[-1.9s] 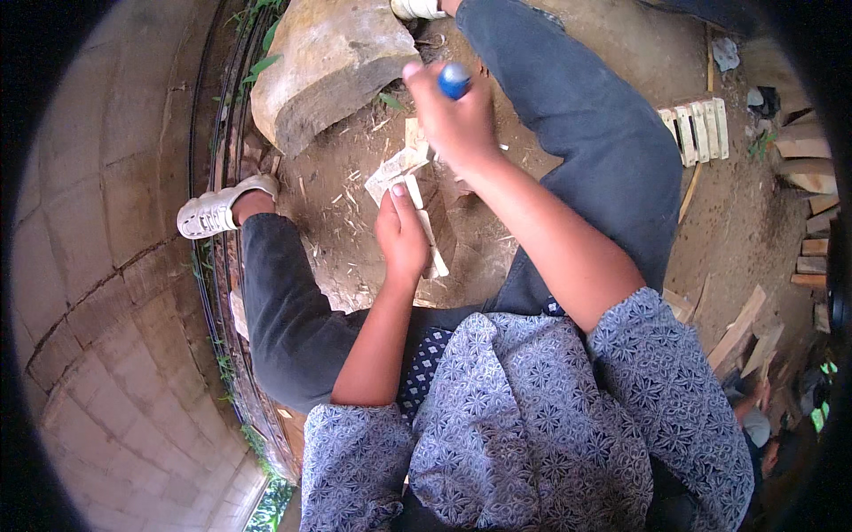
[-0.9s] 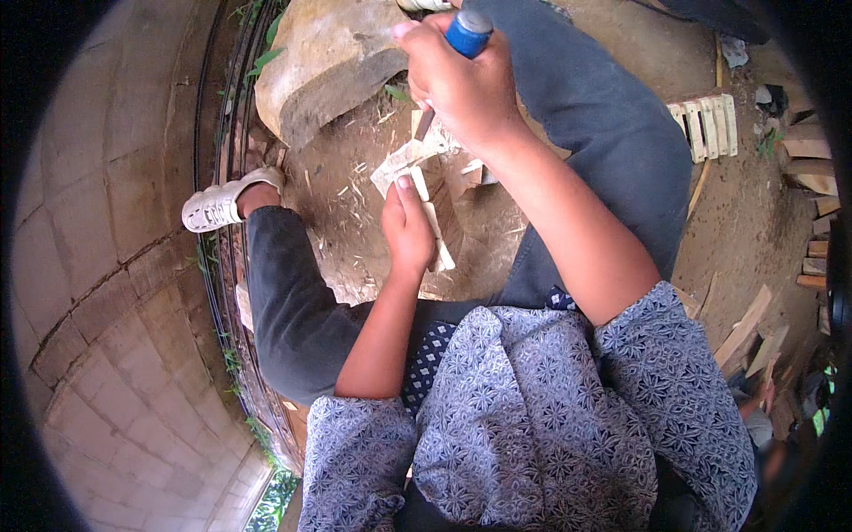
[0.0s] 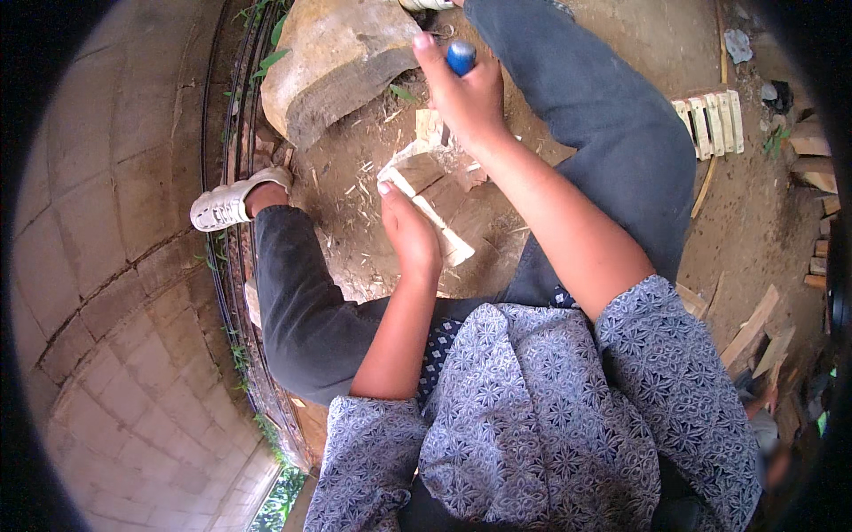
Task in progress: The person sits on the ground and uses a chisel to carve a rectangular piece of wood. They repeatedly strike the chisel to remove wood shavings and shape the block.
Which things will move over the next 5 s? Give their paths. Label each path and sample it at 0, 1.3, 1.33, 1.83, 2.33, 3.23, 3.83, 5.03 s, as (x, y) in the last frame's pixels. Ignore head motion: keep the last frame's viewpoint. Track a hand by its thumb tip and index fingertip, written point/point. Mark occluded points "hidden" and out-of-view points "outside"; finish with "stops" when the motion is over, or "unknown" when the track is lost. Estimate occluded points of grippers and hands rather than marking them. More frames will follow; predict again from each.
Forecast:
blue-handled chisel: (458, 64) (426, 102) (425, 96) (435, 89) (420, 84) (436, 67) (415, 97) (450, 68)
carved rectangular wood block: (437, 213) (456, 214) stops
left hand: (385, 184)/(413, 170) (410, 181)/(432, 174) (410, 181)/(432, 175) (407, 183)/(429, 175) (408, 184)/(431, 176) (410, 182)/(429, 173) (413, 180)/(437, 179) (422, 174)/(439, 175)
right hand: (417, 50)/(429, 85) (401, 72)/(412, 111) (411, 66)/(420, 106) (421, 46)/(427, 92) (407, 38)/(414, 98) (427, 21)/(427, 78) (399, 42)/(413, 103) outside/(435, 85)

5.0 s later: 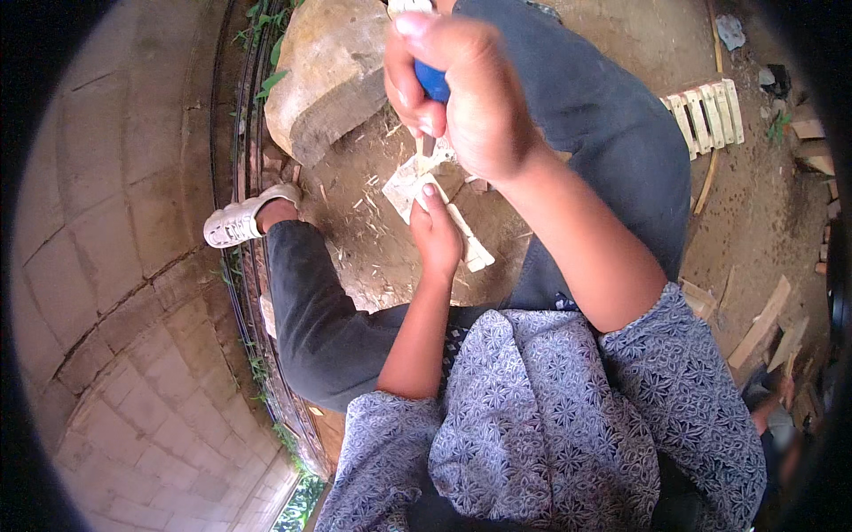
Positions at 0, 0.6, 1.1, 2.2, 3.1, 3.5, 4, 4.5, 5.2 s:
blue-handled chisel: (431, 90) (405, 109) (418, 102) (425, 95) (426, 118) (423, 115) (420, 101) (469, 70) (453, 87)
carved rectangular wood block: (459, 223) (459, 219) (460, 218) (461, 218) (459, 218) (458, 217) (458, 219) (441, 215) (439, 192)
left hand: (426, 185)/(444, 185) (424, 189)/(446, 187) (421, 187)/(449, 186) (422, 188)/(447, 187) (420, 188)/(446, 194) (419, 189)/(446, 190) (417, 189)/(446, 189) (374, 182)/(416, 175) (457, 230)/(411, 165)
right hand: (393, 19)/(422, 106) (374, 74)/(399, 121) (398, 60)/(414, 109) (391, 59)/(412, 116) (406, 77)/(427, 118) (402, 92)/(421, 126) (392, 87)/(414, 123) (472, 8)/(453, 55) (441, 28)/(435, 76)

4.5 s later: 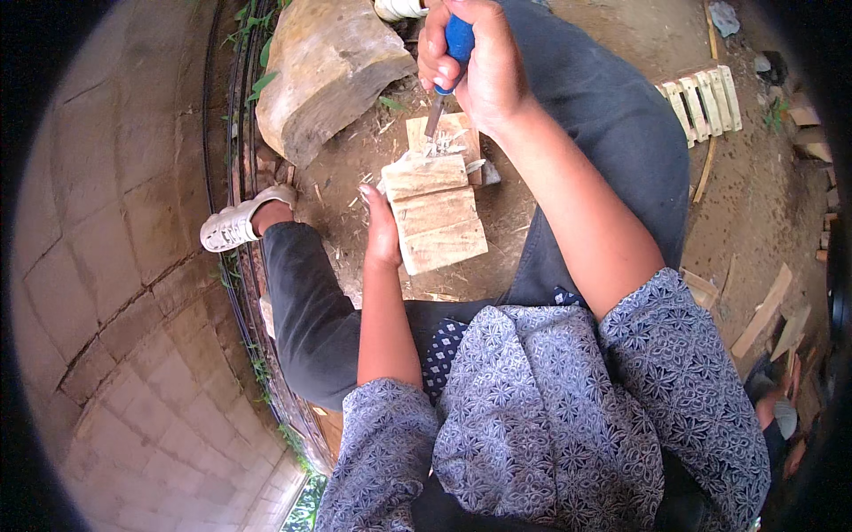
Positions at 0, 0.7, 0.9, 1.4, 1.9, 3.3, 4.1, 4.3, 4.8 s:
blue-handled chisel: (451, 66) (435, 85) (442, 74) (449, 92) (443, 100) (440, 83) (445, 78) (436, 120) (434, 113)
carved rectangular wood block: (435, 213) (432, 190) (438, 195) (428, 183) stops
left hand: (366, 183)/(409, 174) (451, 227)/(402, 164) (438, 231)/(426, 171) (433, 193)/(404, 181) (429, 196)/(396, 180) (426, 190)/(397, 174) (432, 194)/(396, 182) (438, 201)/(401, 189) (436, 205)/(401, 185)
right hand: (450, 4)/(435, 52) (420, 27)/(417, 75) (434, 9)/(427, 64) (429, 45)/(437, 100) (427, 52)/(429, 104) (420, 36)/(422, 91) (436, 29)/(432, 84) (419, 77)/(428, 117) (416, 77)/(428, 117)

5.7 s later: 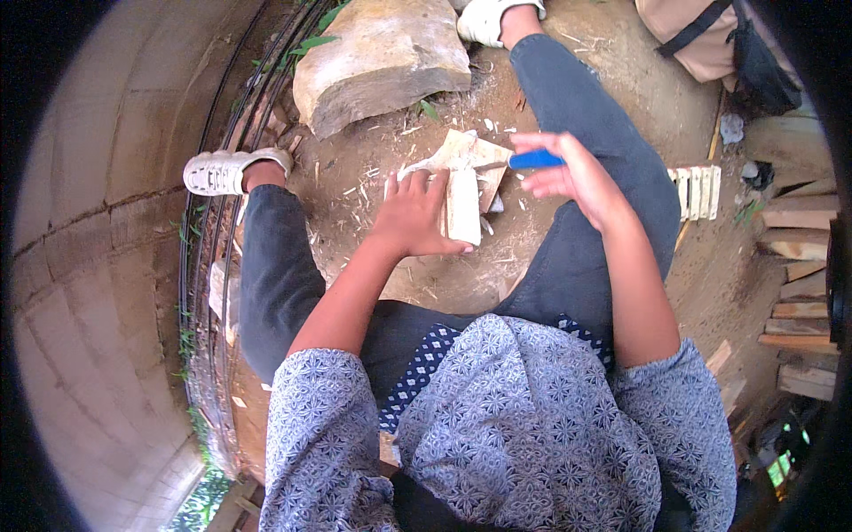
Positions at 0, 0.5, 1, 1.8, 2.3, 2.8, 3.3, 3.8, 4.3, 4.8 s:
blue-handled chisel: (519, 161) (523, 222) (523, 232) (509, 197) (524, 239) (517, 237) (512, 193) (516, 236) (503, 187) (516, 214)
carved rectangular wood block: (450, 205) (451, 186) (453, 188) (453, 187) (450, 186) (451, 188) (449, 185) (448, 186) (451, 186) (445, 177)
left hand: (466, 248)/(440, 166) (483, 224)/(437, 150) (492, 216)/(435, 148) (490, 217)/(436, 151) (490, 217)/(433, 150) (488, 218)/(434, 155) (488, 216)/(429, 153) (489, 215)/(431, 152) (487, 218)/(432, 156) (489, 194)/(422, 147)
right hand: (547, 140)/(518, 146) (505, 211)/(500, 181) (514, 236)/(506, 208) (501, 187)/(497, 166) (509, 224)/(503, 201) (505, 223)/(497, 200) (500, 180)/(495, 156) (504, 221)/(497, 194) (489, 172)/(484, 147) (497, 201)/(488, 175)

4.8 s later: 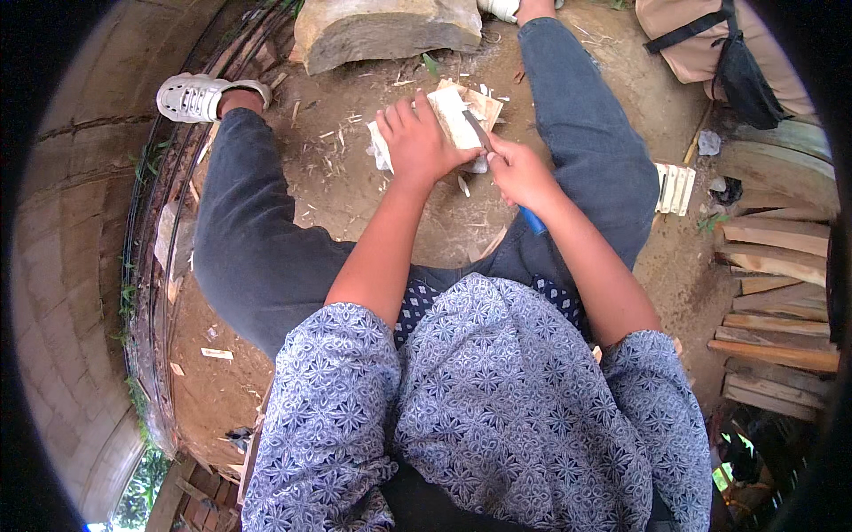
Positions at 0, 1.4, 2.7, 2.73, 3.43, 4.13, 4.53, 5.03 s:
blue-handled chisel: (505, 173) (520, 164) (514, 160) (513, 159) (499, 152) (512, 159) (484, 114) (523, 164)
right hand: (489, 156)/(480, 132) (503, 151)/(492, 132) (496, 143)/(485, 123) (496, 144)/(484, 124) (483, 135)/(470, 118) (497, 143)/(483, 125) (470, 93)/(460, 80) (506, 144)/(494, 135)

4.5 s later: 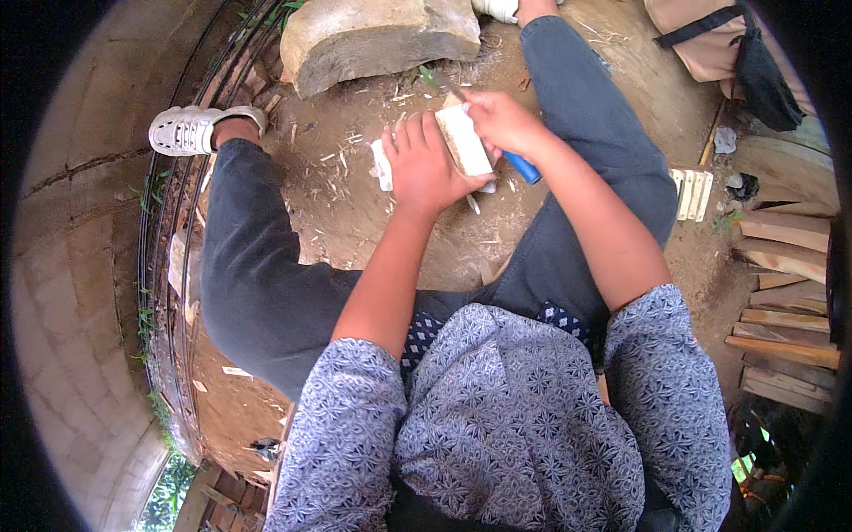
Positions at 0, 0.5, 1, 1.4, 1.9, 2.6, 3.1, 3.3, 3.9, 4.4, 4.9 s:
blue-handled chisel: (489, 129) (533, 182) (528, 183) (513, 140) (511, 147) (517, 145) (509, 142) (525, 173) (520, 167) (524, 147) (510, 154)
left hand: (490, 174)/(428, 112) (486, 175)/(425, 113) (488, 171)/(426, 112) (486, 174)/(427, 112) (489, 175)/(430, 112) (489, 175)/(427, 113) (489, 174)/(428, 112) (487, 173)/(424, 112) (486, 173)/(424, 110) (487, 168)/(424, 104) (382, 80)/(393, 75)
right hand: (471, 107)/(460, 91) (514, 163)/(500, 150) (506, 162)/(492, 147) (490, 114)/(481, 100) (483, 120)/(473, 107) (495, 118)/(486, 104) (489, 116)/(483, 104) (502, 149)/(488, 147) (495, 146)/(485, 134) (504, 126)/(498, 113) (494, 140)/(481, 117)

